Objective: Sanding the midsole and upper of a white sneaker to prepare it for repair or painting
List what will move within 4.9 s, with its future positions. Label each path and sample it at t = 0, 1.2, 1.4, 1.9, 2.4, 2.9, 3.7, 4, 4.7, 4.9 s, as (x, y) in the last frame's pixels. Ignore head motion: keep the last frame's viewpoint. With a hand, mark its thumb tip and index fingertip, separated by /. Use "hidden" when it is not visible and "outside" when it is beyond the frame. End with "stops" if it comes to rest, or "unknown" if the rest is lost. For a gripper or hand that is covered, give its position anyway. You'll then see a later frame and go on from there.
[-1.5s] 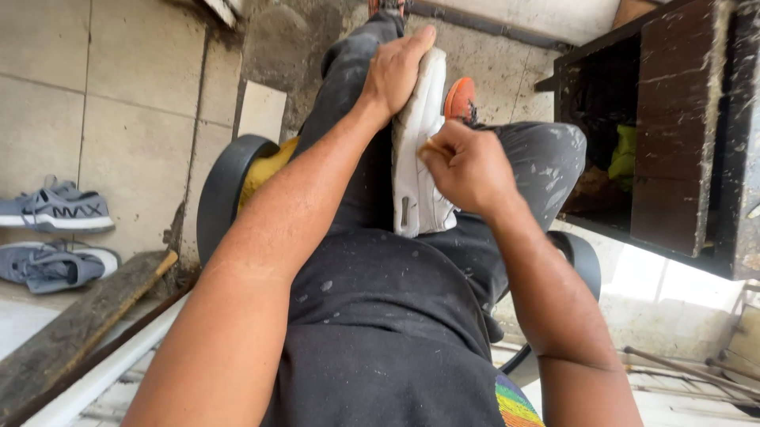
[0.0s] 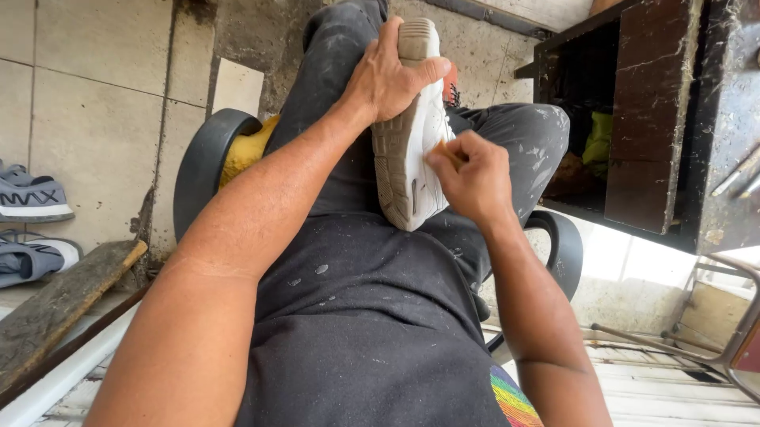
orange sandpaper piece: (443, 148) (425, 167) (433, 145) (437, 201) (436, 157) (421, 176) (422, 186) (436, 153) (411, 165) (415, 152)
left hand: (443, 64)/(401, 21) (443, 65)/(404, 35) (442, 62)/(404, 45) (435, 61)/(399, 37) (435, 60)/(383, 19) (435, 62)/(387, 23) (439, 61)/(387, 24) (437, 58)/(385, 21) (438, 55)/(385, 27) (441, 56)/(386, 34)
right hand: (431, 154)/(447, 165) (429, 167)/(444, 181) (431, 148)/(439, 159) (436, 204)/(432, 203) (427, 165)/(434, 163) (425, 179)/(432, 188) (425, 194)/(441, 202) (435, 158)/(434, 151) (419, 164)/(422, 173) (416, 150)/(426, 168)

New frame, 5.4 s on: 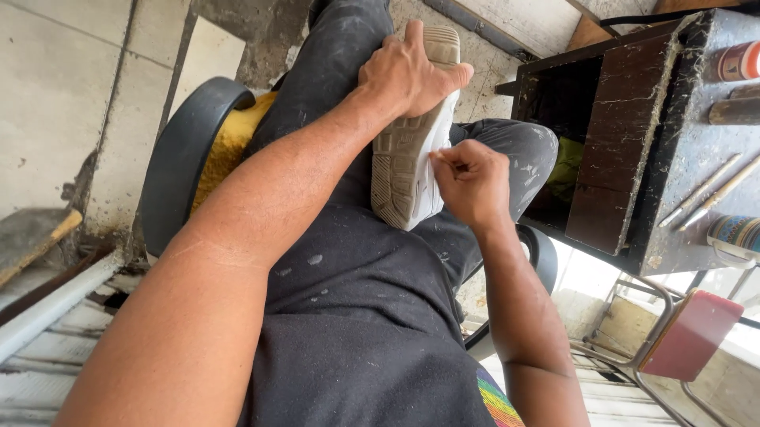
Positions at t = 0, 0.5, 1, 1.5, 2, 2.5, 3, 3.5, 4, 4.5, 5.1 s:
white sneaker: (414, 134) (414, 134) (417, 131) (418, 135) (419, 131) (421, 133) (437, 138) (439, 134) (442, 152) (440, 153) (431, 178)
orange sandpaper piece: (436, 155) (438, 157) (442, 150) (439, 165) (443, 171) (436, 170) (456, 187) (439, 236) (463, 183) (434, 232) (465, 213)
left hand: (474, 69)/(419, 33) (473, 68)/(416, 26) (473, 66)/(418, 26) (474, 67)/(419, 20) (471, 68)/(421, 25) (474, 71)/(425, 37) (462, 75)/(447, 44) (450, 105)/(419, 11) (455, 124)/(424, 85) (455, 127)/(424, 88) (392, 250)/(413, 185)
right hand: (435, 154)/(442, 165) (433, 156)/(442, 169) (441, 156)/(447, 167) (438, 166)/(446, 187) (437, 173)/(444, 183) (438, 171)/(451, 189) (447, 192)/(451, 199) (436, 238)/(433, 237) (455, 187)/(464, 204) (430, 237)/(427, 241) (448, 210)/(450, 207)

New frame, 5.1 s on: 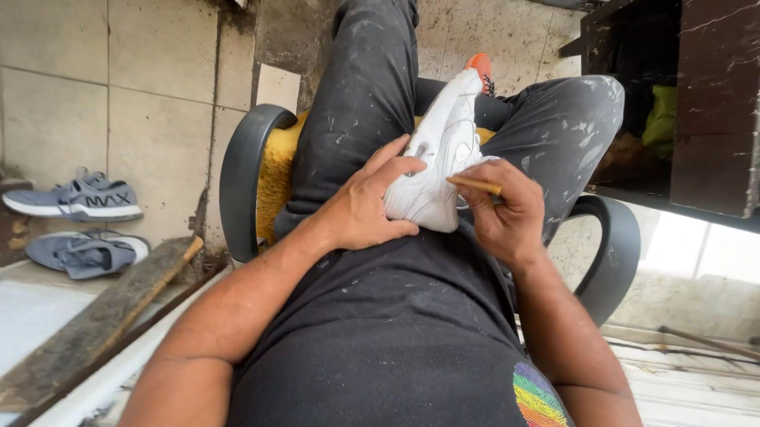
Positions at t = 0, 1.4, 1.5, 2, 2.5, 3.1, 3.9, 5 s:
white sneaker: (442, 157) (405, 161) (405, 152) (420, 131) (432, 122) (392, 132) (514, 124) (495, 116)
orange sandpaper piece: (475, 185) (463, 123) (459, 113) (463, 115) (481, 131) (431, 124) (610, 114) (648, 122)
left hand: (415, 234)/(424, 166) (415, 226)/(392, 97) (405, 205)/(392, 89) (423, 176)/(443, 53) (427, 163)/(452, 38) (388, 170)/(397, 59) (520, 168)/(543, 47) (535, 128)/(568, 102)
right hand: (456, 184)/(458, 181) (450, 124)/(456, 116) (451, 110)/(455, 102) (451, 120)/(453, 110) (471, 122)/(468, 126) (416, 121)/(417, 116) (576, 110)/(572, 113) (628, 127)/(636, 128)

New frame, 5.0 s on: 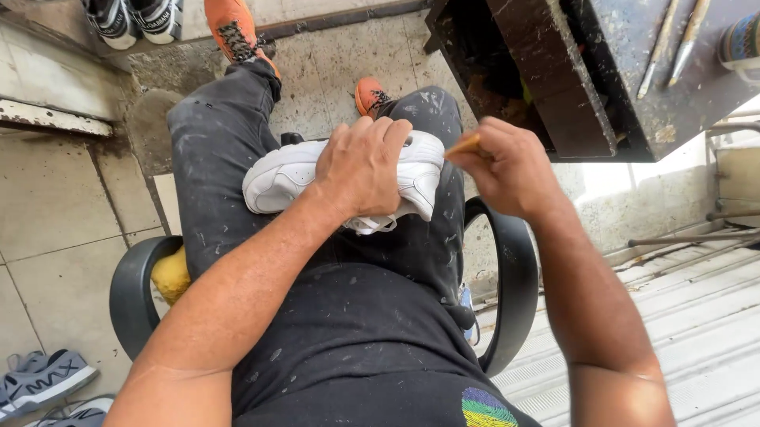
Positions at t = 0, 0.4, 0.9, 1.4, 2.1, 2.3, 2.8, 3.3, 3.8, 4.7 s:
white sneaker: (344, 180) (343, 186) (338, 177) (336, 175) (349, 179) (347, 177) (336, 179) (338, 178) (340, 177) (361, 170)
orange sandpaper piece: (463, 145) (450, 150) (448, 137) (433, 129) (501, 186) (461, 147) (416, 136) (438, 141) (461, 169) (459, 169)
left hand: (384, 176)/(402, 142) (392, 181)/(405, 150) (383, 170)/(401, 133) (384, 163)/(399, 133) (394, 177)/(411, 144) (394, 171)/(410, 140) (391, 162)/(403, 140) (388, 164)/(403, 140) (385, 166)/(399, 140) (396, 165)/(403, 132)
right hand: (450, 155)/(457, 154) (430, 160)/(437, 165) (434, 149)/(432, 146) (419, 143)/(429, 147) (487, 193)/(484, 188) (441, 156)/(449, 162) (400, 150)/(412, 146) (421, 156)/(425, 156) (452, 176)/(461, 180) (447, 178)/(447, 179)

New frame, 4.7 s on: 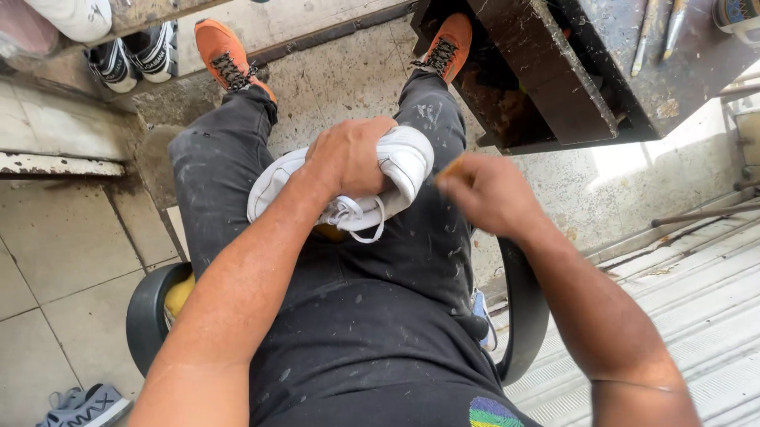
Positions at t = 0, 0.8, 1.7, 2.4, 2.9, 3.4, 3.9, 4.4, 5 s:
white sneaker: (354, 180) (379, 201) (359, 209) (319, 228) (254, 265) (275, 246) (293, 233) (287, 246) (266, 236)
orange sandpaper piece: (452, 171) (447, 177) (439, 138) (406, 155) (310, 188) (265, 246) (344, 134) (306, 206) (328, 161)
left hand: (387, 173)/(392, 139) (425, 250)/(369, 147) (384, 130)/(400, 139) (295, 163)/(328, 145) (207, 219)/(239, 191) (256, 174)/(285, 155) (260, 172)/(291, 160) (243, 194)/(271, 168) (207, 182)/(236, 153)
right hand: (440, 181)/(441, 182) (420, 175)/(424, 165) (446, 120)/(446, 138) (404, 155)/(403, 155) (307, 197)/(312, 189) (260, 234)/(272, 226) (369, 120)/(339, 117) (288, 207)/(294, 201) (316, 176)/(306, 177)

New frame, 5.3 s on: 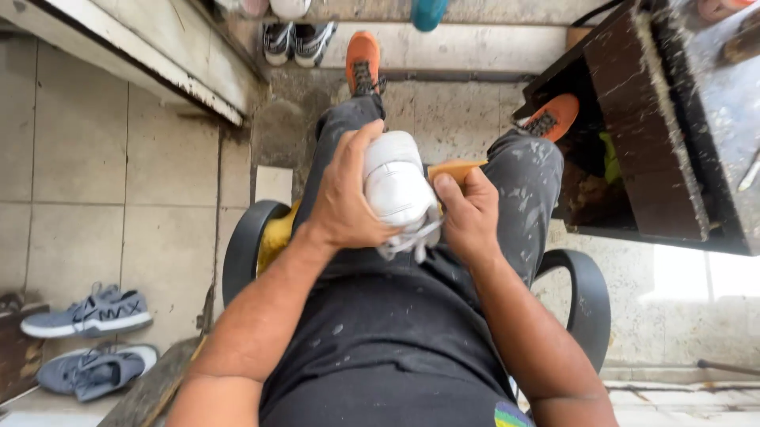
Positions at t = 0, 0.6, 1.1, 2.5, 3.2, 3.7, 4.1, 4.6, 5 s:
white sneaker: (400, 193) (435, 195) (438, 204) (401, 193) (350, 228) (376, 218) (467, 236) (489, 241) (490, 240)
orange sandpaper piece: (455, 171) (465, 135) (497, 148) (445, 201) (406, 222) (487, 220) (578, 214) (525, 258) (495, 290)
left hand: (414, 225)/(379, 124) (444, 204)/(463, 125) (450, 214)/(474, 137) (397, 201)/(404, 116) (323, 244)/(301, 166) (342, 272)/(280, 196) (416, 279)/(401, 238) (448, 310)/(465, 236) (450, 312)/(465, 240)
right hand: (441, 175)/(437, 173) (455, 138)/(455, 144) (482, 155)/(490, 170) (437, 209)/(443, 211) (396, 233)/(411, 234) (479, 222)/(479, 204) (567, 206)/(570, 203) (506, 257)/(525, 237) (484, 286)/(496, 275)

